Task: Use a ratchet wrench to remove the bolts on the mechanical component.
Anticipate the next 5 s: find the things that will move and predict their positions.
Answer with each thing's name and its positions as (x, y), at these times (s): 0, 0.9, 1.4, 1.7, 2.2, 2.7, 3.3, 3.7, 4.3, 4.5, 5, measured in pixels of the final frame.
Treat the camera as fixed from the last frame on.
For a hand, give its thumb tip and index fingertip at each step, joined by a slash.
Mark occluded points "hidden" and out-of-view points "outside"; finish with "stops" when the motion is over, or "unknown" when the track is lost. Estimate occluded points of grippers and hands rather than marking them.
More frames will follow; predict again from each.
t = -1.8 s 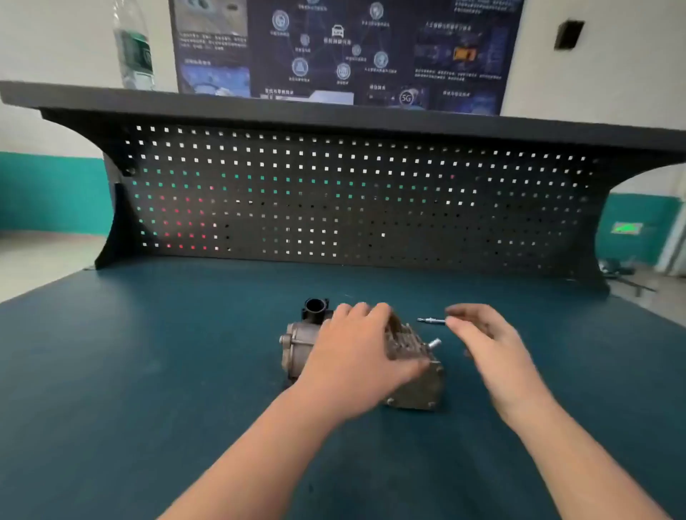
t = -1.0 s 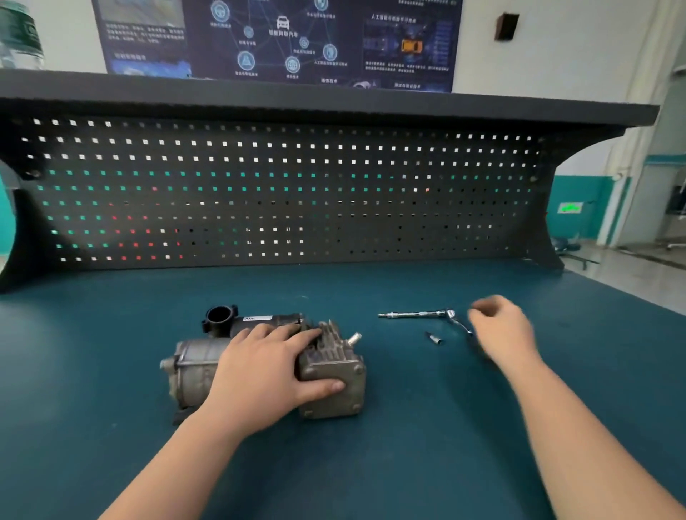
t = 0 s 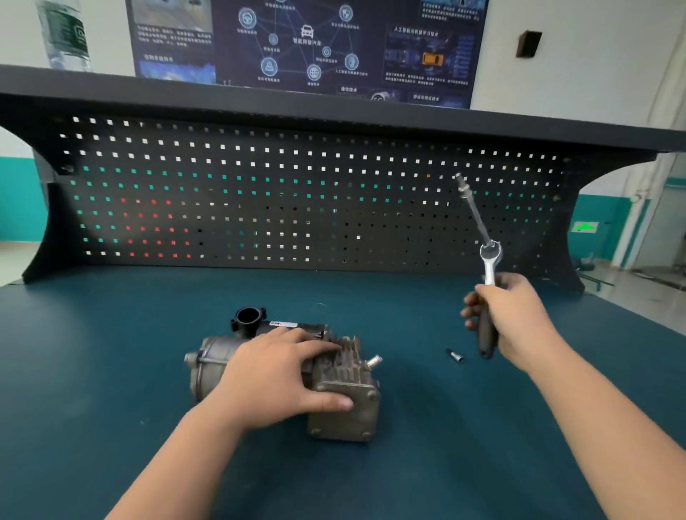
metal air compressor assembly: (287, 375) (280, 379) (280, 379) (280, 379) (280, 379) (280, 379) (285, 375) (290, 377) (275, 376) (275, 383) (277, 375)
ratchet wrench with extension bar: (490, 257) (454, 331) (453, 337) (451, 328) (434, 325) (439, 351) (452, 362) (446, 367) (447, 375) stops
left hand: (350, 401)/(341, 337) (333, 331)/(340, 350) (340, 342)/(346, 342) (333, 333)/(337, 332) (350, 341)/(345, 346) (360, 344)/(359, 320) (255, 293)/(234, 289) (270, 311)/(248, 326) (227, 281)/(215, 305) (190, 318)/(176, 305) (182, 301)/(217, 304)
right hand: (478, 288)/(478, 285) (430, 331)/(423, 331) (446, 301)/(434, 334) (447, 312)/(423, 319) (446, 330)/(403, 309) (420, 316)/(410, 352) (433, 367)/(434, 364) (435, 354)/(451, 339) (325, 366)/(330, 345) (320, 398)/(336, 334) (329, 407)/(340, 340)

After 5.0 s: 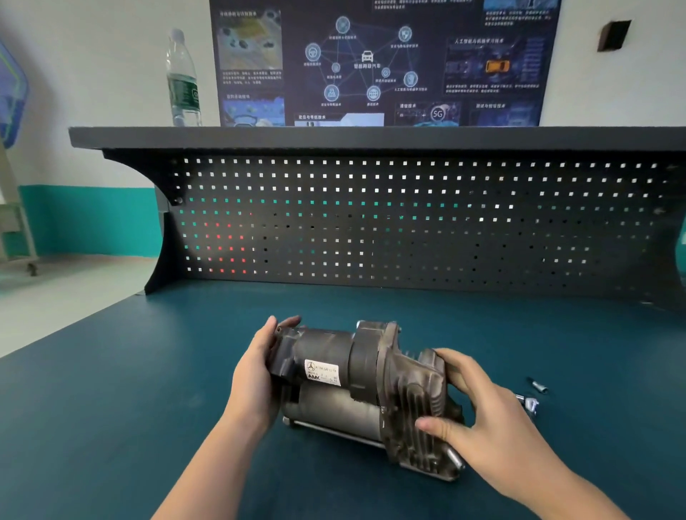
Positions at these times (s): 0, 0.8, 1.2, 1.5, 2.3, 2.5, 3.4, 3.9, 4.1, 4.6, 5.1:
metal air compressor assembly: (364, 391) (371, 410) (368, 435) (375, 421) (378, 392) (367, 382) (365, 379) (365, 381) (365, 380) (365, 380) (372, 379)
ratchet wrench with extension bar: (530, 405) (530, 405) (530, 405) (530, 405) (532, 404) (549, 374) (499, 351) (495, 352) (498, 349) (498, 351) (493, 356)
left hand: (280, 319)/(306, 322) (395, 461)/(323, 400) (319, 347)/(306, 316) (354, 340)/(350, 330) (367, 369)/(333, 327) (352, 354)/(326, 315) (346, 340)/(333, 307) (342, 337)/(332, 307) (342, 337)/(333, 307) (341, 337)/(332, 309) (364, 340)/(359, 299)
right hand: (413, 427)/(424, 364) (318, 346)/(345, 379) (354, 417)/(381, 381) (368, 418)/(389, 360) (531, 424)/(522, 413) (543, 372)/(535, 380) (481, 353)/(502, 389) (476, 354)/(499, 392) (477, 354)/(495, 393) (474, 352)/(489, 391) (484, 343)/(476, 396)

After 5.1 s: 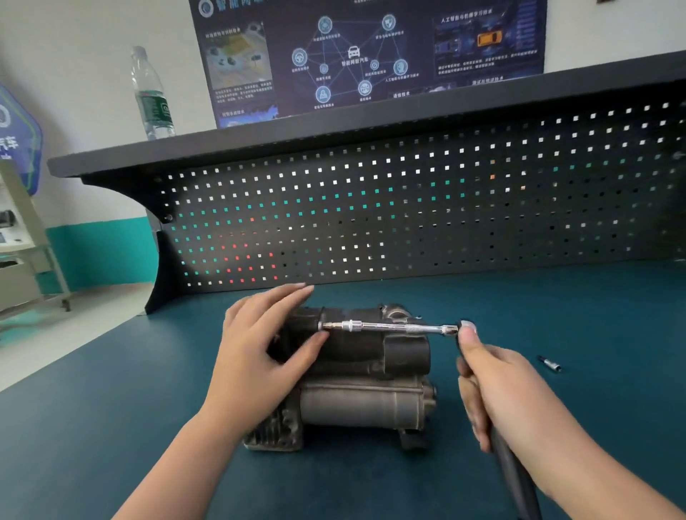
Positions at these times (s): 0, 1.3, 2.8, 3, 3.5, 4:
metal air compressor assembly: (339, 375) (336, 380) (325, 379) stops
ratchet wrench with extension bar: (465, 333) (462, 331) (481, 328) (544, 344) (526, 375) (469, 330)
left hand: (323, 332)/(317, 289) (346, 330)/(347, 319) (422, 333)/(427, 331) (454, 344)/(466, 335) (442, 355)/(456, 360) (407, 340)/(416, 333)
right hand: (460, 321)/(459, 382) (451, 323)/(457, 382) (454, 356)/(498, 391) (506, 407)/(522, 416) (520, 282)/(521, 279) (452, 251)/(450, 256)

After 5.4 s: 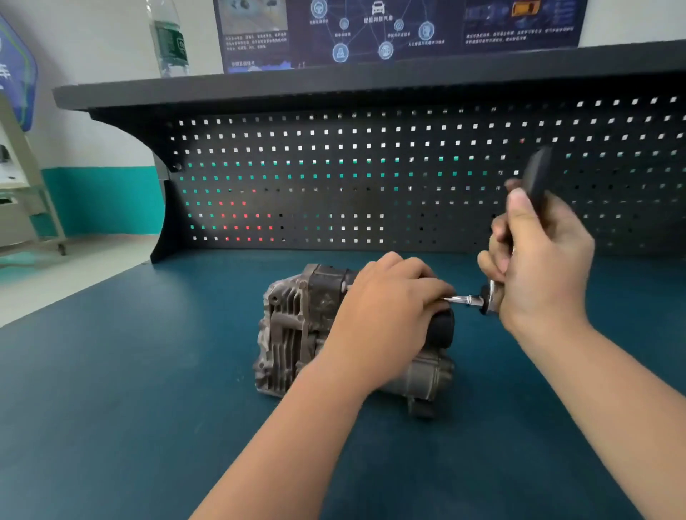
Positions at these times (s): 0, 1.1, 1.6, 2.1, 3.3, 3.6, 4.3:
left hand: (442, 298)/(448, 289) (472, 299)/(458, 309) (470, 293)/(473, 285) (437, 280)/(476, 337) (434, 280)/(447, 315) (442, 278)/(453, 321) (455, 285)/(457, 324)
right hand: (515, 192)/(502, 201) (456, 292)/(462, 300) (509, 199)/(481, 204) (540, 195)/(510, 182) (488, 234)/(467, 253) (540, 195)/(509, 183) (508, 206)/(482, 219)

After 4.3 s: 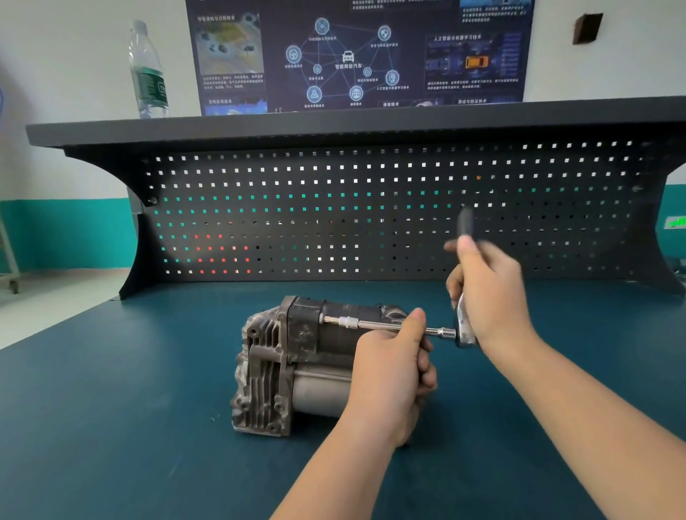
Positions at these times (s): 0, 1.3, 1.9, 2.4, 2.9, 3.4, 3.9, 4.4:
right hand: (464, 241)/(443, 252) (460, 258)/(440, 270) (463, 244)/(443, 264) (452, 268)/(436, 286) (439, 290)/(424, 303) (438, 280)/(429, 293) (439, 290)/(430, 305) (443, 285)/(427, 299)

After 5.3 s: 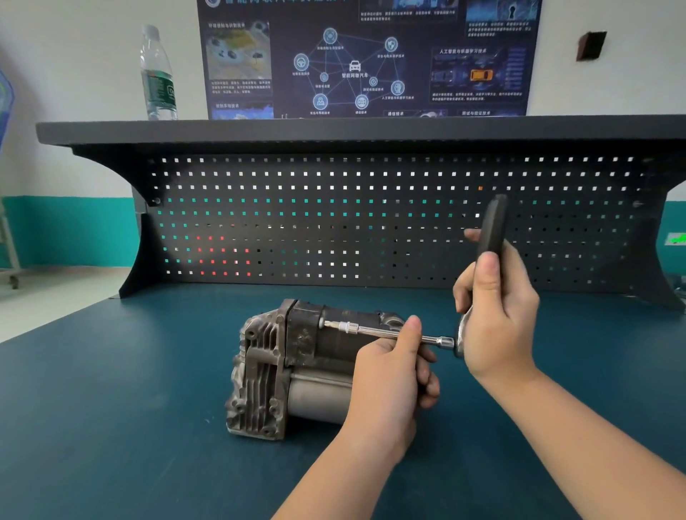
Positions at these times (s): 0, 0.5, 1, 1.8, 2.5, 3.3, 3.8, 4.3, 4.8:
right hand: (489, 250)/(463, 238) (491, 247)/(463, 240) (489, 243)/(461, 232) (482, 247)/(453, 249) (449, 288)/(433, 303) (478, 245)/(448, 252) (480, 261)/(459, 258) (449, 297)/(439, 306) (486, 249)/(467, 247)

